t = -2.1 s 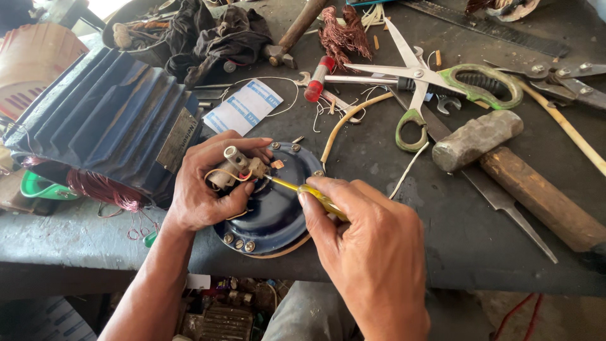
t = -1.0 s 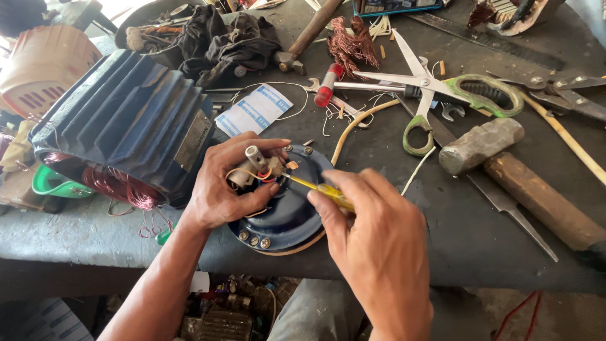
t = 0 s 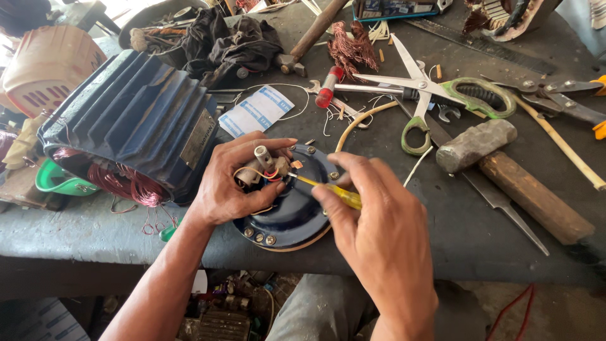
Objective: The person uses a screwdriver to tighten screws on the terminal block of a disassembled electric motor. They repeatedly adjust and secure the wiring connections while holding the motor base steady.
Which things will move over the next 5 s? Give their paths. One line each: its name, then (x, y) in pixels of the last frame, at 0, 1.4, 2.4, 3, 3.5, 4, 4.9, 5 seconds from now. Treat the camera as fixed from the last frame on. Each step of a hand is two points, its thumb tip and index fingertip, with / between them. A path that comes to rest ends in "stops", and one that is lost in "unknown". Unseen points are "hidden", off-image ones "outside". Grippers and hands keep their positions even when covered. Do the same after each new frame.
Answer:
yellow-handled screwdriver: (331, 190) (332, 193) (313, 184) (313, 185) (315, 186) (315, 192) (306, 193) (306, 194)
round dark blue motor with shaft and terminal block: (285, 199) (285, 199) (283, 200) (283, 201) (278, 207) (269, 213) stops
left hand: (279, 185)/(292, 141) (279, 186)/(293, 142) (278, 184)/(292, 142) (281, 186)/(294, 145) (278, 190)/(293, 151) (274, 186)/(283, 156) (266, 193)/(282, 153) (267, 192)/(283, 153)
right hand: (320, 191)/(336, 158) (317, 195)/(331, 159) (316, 195)/(314, 178) (313, 192)/(315, 176) (319, 191)/(314, 176) (312, 194)/(305, 182) (311, 199)/(298, 181) (309, 200)/(297, 182)

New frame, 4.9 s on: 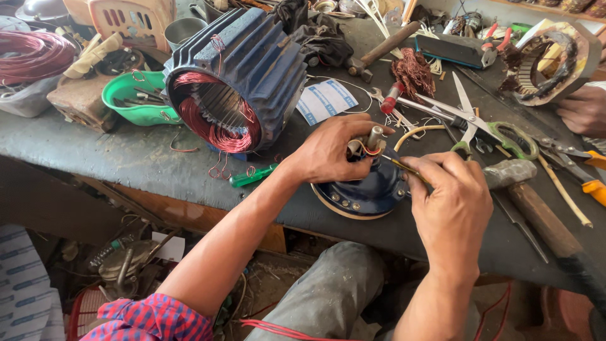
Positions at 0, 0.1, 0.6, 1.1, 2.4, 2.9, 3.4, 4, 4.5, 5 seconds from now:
yellow-handled screwdriver: (409, 170) (410, 170) (393, 178) (391, 183) (391, 177) (416, 165) (409, 158) stops
left hand: (366, 162)/(391, 134) (365, 162)/(390, 134) (365, 162)/(386, 139) (366, 162)/(385, 138) (371, 155)/(383, 138) (368, 158)/(384, 137) (367, 160)/(391, 122) stops
right hand: (409, 176)/(408, 158) (408, 177)/(409, 158) (391, 185)/(399, 171) (394, 181)/(392, 171) (394, 182)/(395, 172) (415, 171)/(416, 155) (382, 154)/(389, 134) stops

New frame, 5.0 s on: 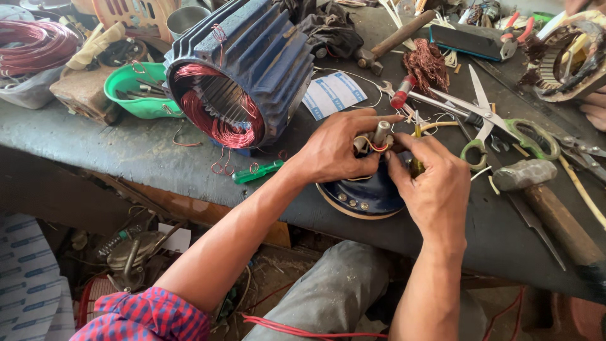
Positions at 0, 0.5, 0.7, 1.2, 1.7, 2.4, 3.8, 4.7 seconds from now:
yellow-handled screwdriver: (418, 159) (416, 158) (417, 159) (416, 157) (416, 152) (404, 178) (411, 182) (432, 190)
left hand: (373, 160)/(400, 118) (374, 160)/(398, 121) (373, 161)/(398, 121) (374, 163)/(400, 119) (376, 161)/(401, 119) (378, 157)/(400, 121) (379, 155)/(401, 128) (378, 161)/(411, 139)
right hand: (389, 155)/(397, 135) (388, 155)/(395, 134) (389, 156)/(397, 135) (389, 152)/(399, 131) (388, 150)/(399, 138) (396, 183)/(403, 161) (406, 181)/(409, 164) (416, 193)/(423, 171)

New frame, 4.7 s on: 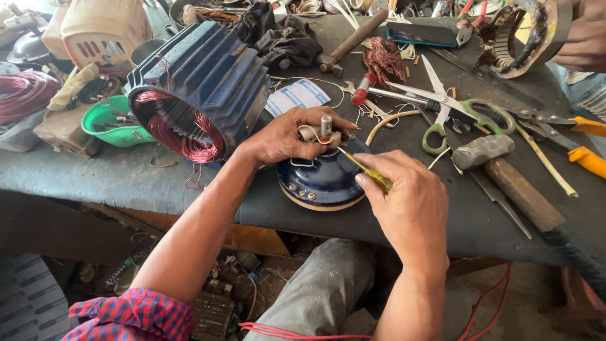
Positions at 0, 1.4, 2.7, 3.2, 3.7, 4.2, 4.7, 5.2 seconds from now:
yellow-handled screwdriver: (369, 171) (366, 166) (356, 158) (366, 165) (371, 165) (371, 166) (356, 162) (357, 160)
right hand: (356, 177)/(358, 155) (356, 171)/(361, 155) (359, 161)/(364, 162) (355, 160)/(364, 154) (360, 172)/(366, 155) (359, 172)/(365, 154) (352, 167)/(356, 156) (355, 161)/(359, 155)

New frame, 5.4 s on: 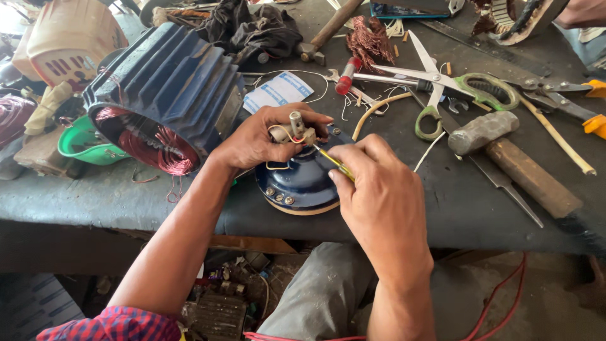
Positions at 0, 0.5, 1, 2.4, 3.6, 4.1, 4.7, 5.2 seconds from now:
yellow-handled screwdriver: (341, 167) (341, 164) (338, 162) (392, 157) (348, 188) (345, 190) (347, 189) (353, 186)
left hand: (303, 154)/(330, 122) (307, 152)/(334, 122) (305, 154)/(333, 121) (306, 169)/(320, 91) (313, 167)/(326, 117) (314, 169)/(324, 122) (318, 165)/(327, 120) (315, 163)/(322, 114)
right hand: (328, 168)/(331, 151) (331, 168)/(330, 148) (329, 164)/(336, 155) (385, 160)/(393, 144) (340, 189)/(347, 180) (339, 190)/(343, 180) (337, 186)/(347, 173) (342, 182)/(352, 170)

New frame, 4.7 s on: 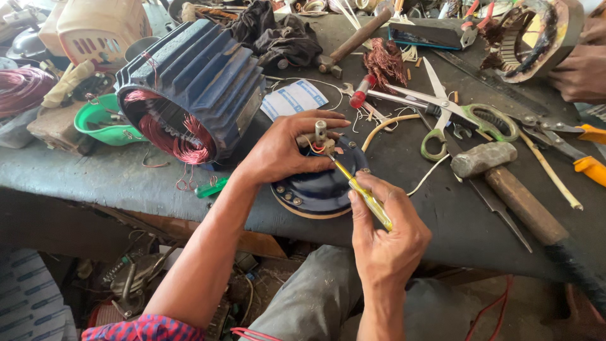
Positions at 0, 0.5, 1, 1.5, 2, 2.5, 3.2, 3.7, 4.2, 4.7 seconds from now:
yellow-handled screwdriver: (363, 193) (366, 191) (353, 177) (348, 177) (373, 178) (367, 178) (361, 180) (376, 181) (371, 179) (394, 179)
left hand: (333, 168)/(346, 126) (331, 165)/(343, 121) (332, 163)/(343, 120) (330, 163)/(341, 119) (335, 170)/(335, 115) (333, 169)/(334, 115) (329, 169)/(334, 114) (321, 164)/(333, 115) (320, 162)/(333, 115) (316, 162)/(334, 113)
right hand: (353, 189)/(365, 178) (356, 186)/(367, 176) (357, 189)/(362, 170) (353, 189)/(352, 171) (366, 177)/(393, 166) (359, 172)/(381, 169) (356, 173)/(373, 175) (377, 176)/(396, 175) (369, 175)/(389, 173) (392, 175)/(407, 168)

